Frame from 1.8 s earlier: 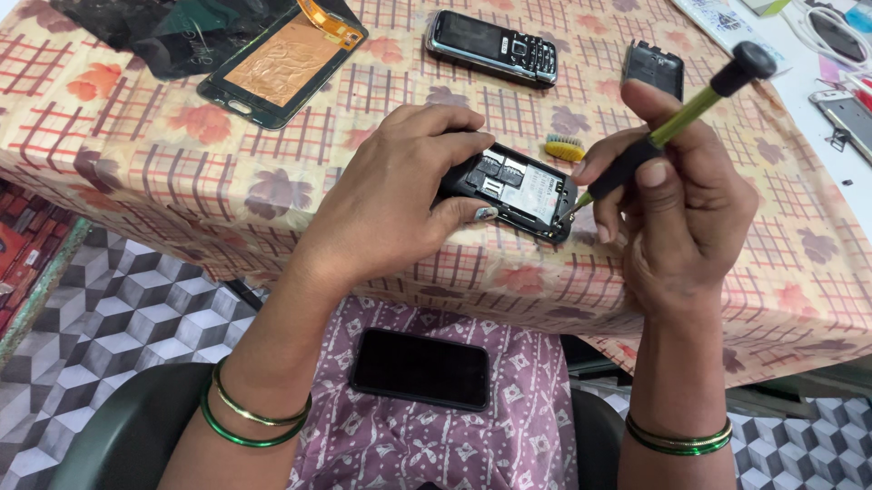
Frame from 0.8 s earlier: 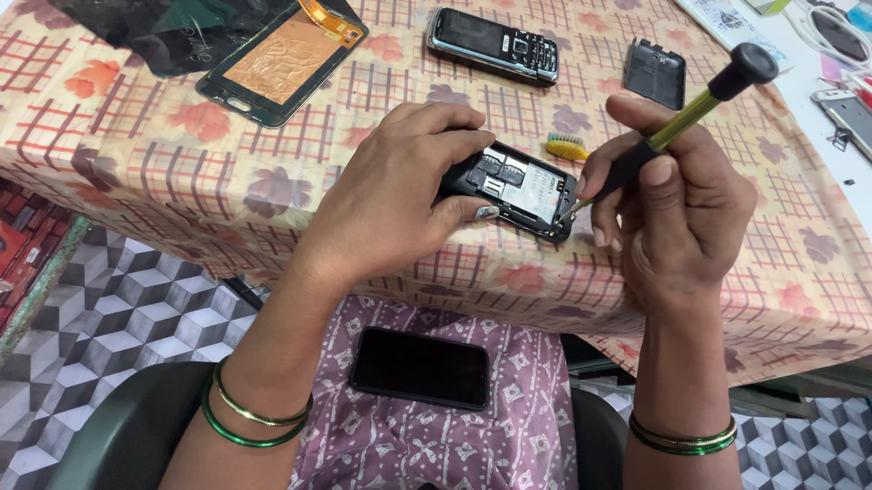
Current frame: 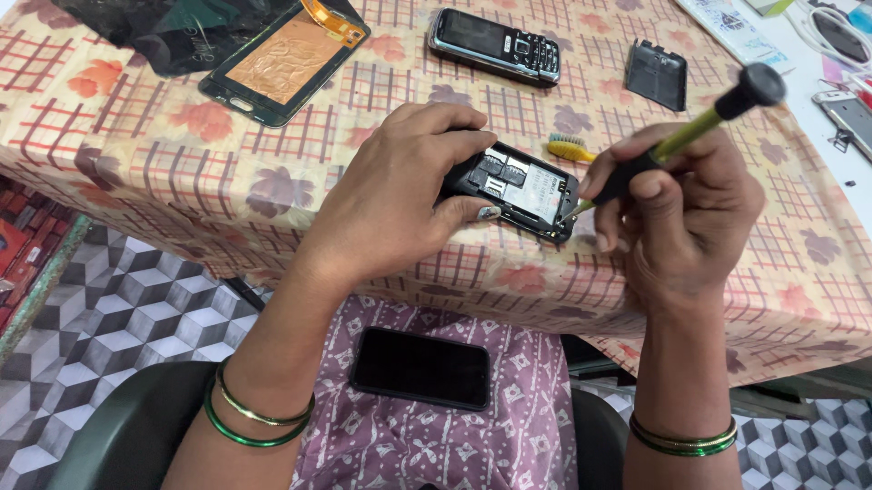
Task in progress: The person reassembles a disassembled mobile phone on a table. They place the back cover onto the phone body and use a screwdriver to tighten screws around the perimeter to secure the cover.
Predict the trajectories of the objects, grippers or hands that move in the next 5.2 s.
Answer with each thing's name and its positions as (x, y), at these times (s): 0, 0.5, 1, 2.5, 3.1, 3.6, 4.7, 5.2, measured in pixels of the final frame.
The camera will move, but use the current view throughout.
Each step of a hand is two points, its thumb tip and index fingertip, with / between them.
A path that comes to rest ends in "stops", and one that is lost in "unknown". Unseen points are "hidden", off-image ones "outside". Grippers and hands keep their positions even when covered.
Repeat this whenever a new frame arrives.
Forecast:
green and black screwdriver: (672, 144) (694, 178) (675, 132) (665, 129) (643, 122) (649, 124) (642, 119) (635, 121)
left hand: (483, 209)/(483, 139) (484, 210)/(484, 138) (483, 210)/(484, 139) (659, 165)/(614, 135) (624, 155)/(636, 123) (636, 158)/(612, 131) (625, 142)/(615, 127) (633, 154)/(602, 130)
right hand: (650, 164)/(634, 142) (604, 211)/(668, 177) (651, 165)/(618, 142) (609, 176)/(617, 162) (621, 164)/(612, 156) (604, 175)/(620, 164) (626, 157)/(609, 162) (613, 163)/(610, 167)

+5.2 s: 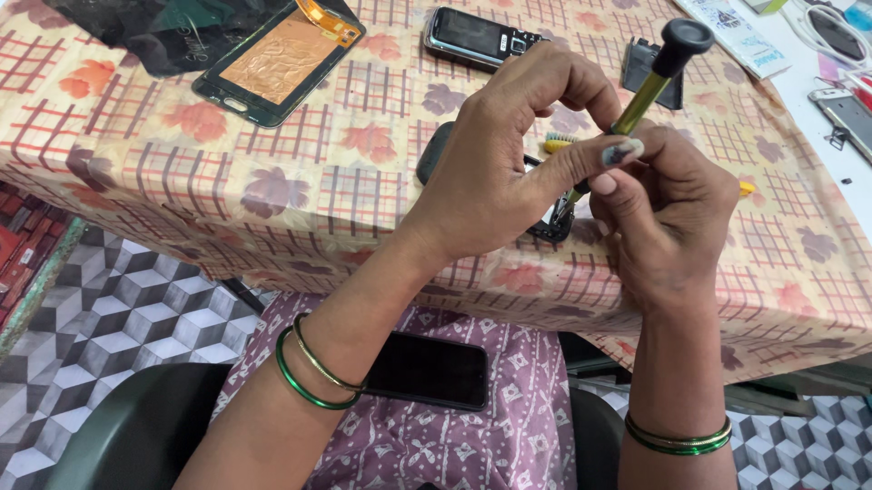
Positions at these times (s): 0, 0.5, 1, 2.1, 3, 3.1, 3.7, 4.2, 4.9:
green and black screwdriver: (628, 121) (625, 119) (625, 115) (623, 117) (638, 127) (641, 128) (725, 100) (711, 106) (687, 119)
black phone with open back: (497, 184) (497, 184) (497, 184) (497, 184) (497, 184) (497, 184) (513, 182) (518, 180) (527, 183)
left hand: (625, 154)/(594, 130) (629, 160)/(593, 129) (622, 143)/(609, 121) (611, 144)/(606, 127) (616, 161)/(595, 133) (618, 154)/(598, 135) (561, 191)/(467, 133) (549, 239)/(475, 127) (509, 241)/(534, 117)
right hand: (606, 163)/(603, 167) (603, 168)/(610, 155) (602, 164)/(604, 161) (607, 165)/(598, 152) (596, 169)/(606, 166) (590, 174)/(609, 163) (679, 122)/(666, 141) (669, 128)/(656, 144) (644, 153)/(630, 159)

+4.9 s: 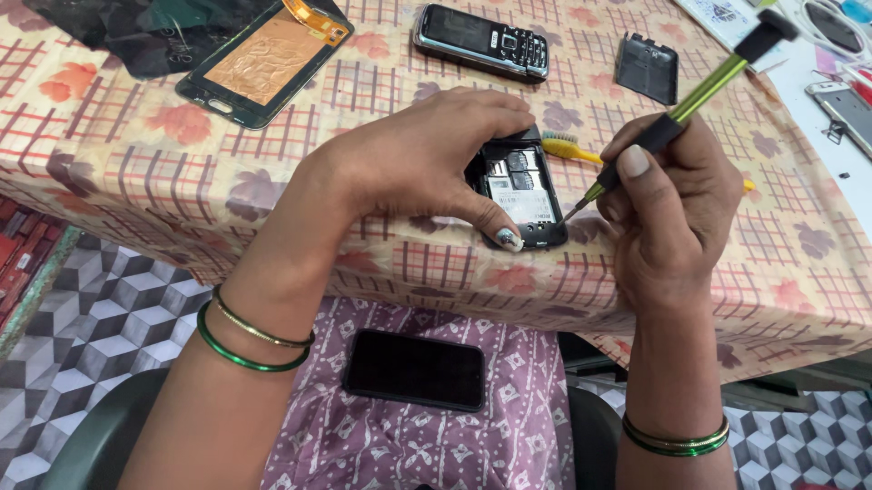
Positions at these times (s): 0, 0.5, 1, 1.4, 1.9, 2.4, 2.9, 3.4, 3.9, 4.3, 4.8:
green and black screwdriver: (677, 118) (681, 127) (672, 124) (673, 132) (670, 137) (661, 146) (624, 145) (609, 146) (628, 166) (620, 159) (602, 130)
left hand: (502, 243)/(526, 118) (512, 236)/(508, 134) (500, 247)/(505, 125) (490, 250)/(511, 131) (479, 251)/(518, 136) (479, 250)/(519, 138) (476, 252)/(519, 140) (480, 253)/(520, 141) (496, 253)/(513, 137) (497, 248)/(515, 139) (493, 245)/(517, 139)
right hand: (634, 154)/(620, 159) (629, 152)/(622, 153) (629, 156)/(616, 163) (626, 166)/(615, 169) (625, 172)/(612, 173) (611, 185)/(601, 183) (568, 197)/(570, 164) (568, 198)/(563, 155) (551, 229)/(592, 179) (556, 216)/(571, 182) (575, 184)/(563, 116)

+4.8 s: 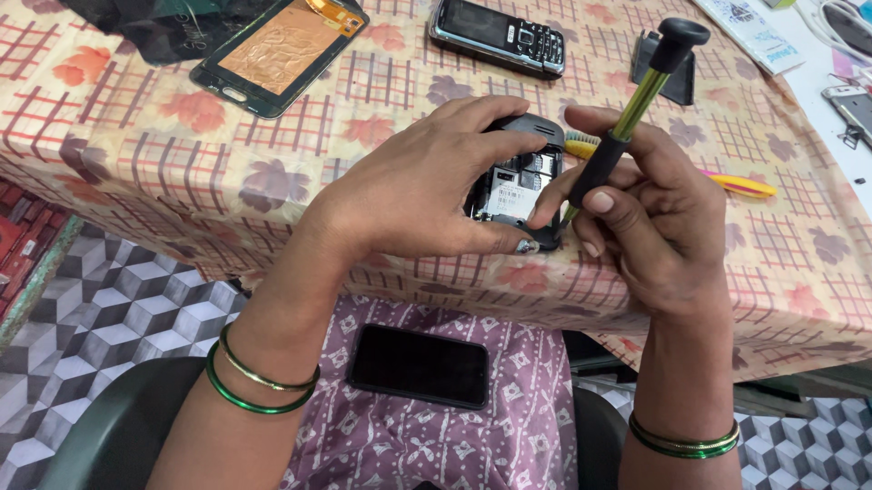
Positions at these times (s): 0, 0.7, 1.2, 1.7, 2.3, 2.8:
green and black screwdriver: (624, 128) (631, 131) (637, 146) (648, 171) (643, 167) (645, 161)
left hand: (506, 242)/(534, 136) (508, 243)/(532, 136) (509, 243)/(532, 137) (513, 243)/(534, 138) (641, 211)/(599, 160) (655, 171)/(624, 152)
right hand: (594, 182)/(583, 112) (595, 184)/(593, 128) (590, 197)/(600, 156) (570, 232)/(607, 193) (584, 239)/(601, 192) (637, 201)/(602, 201)

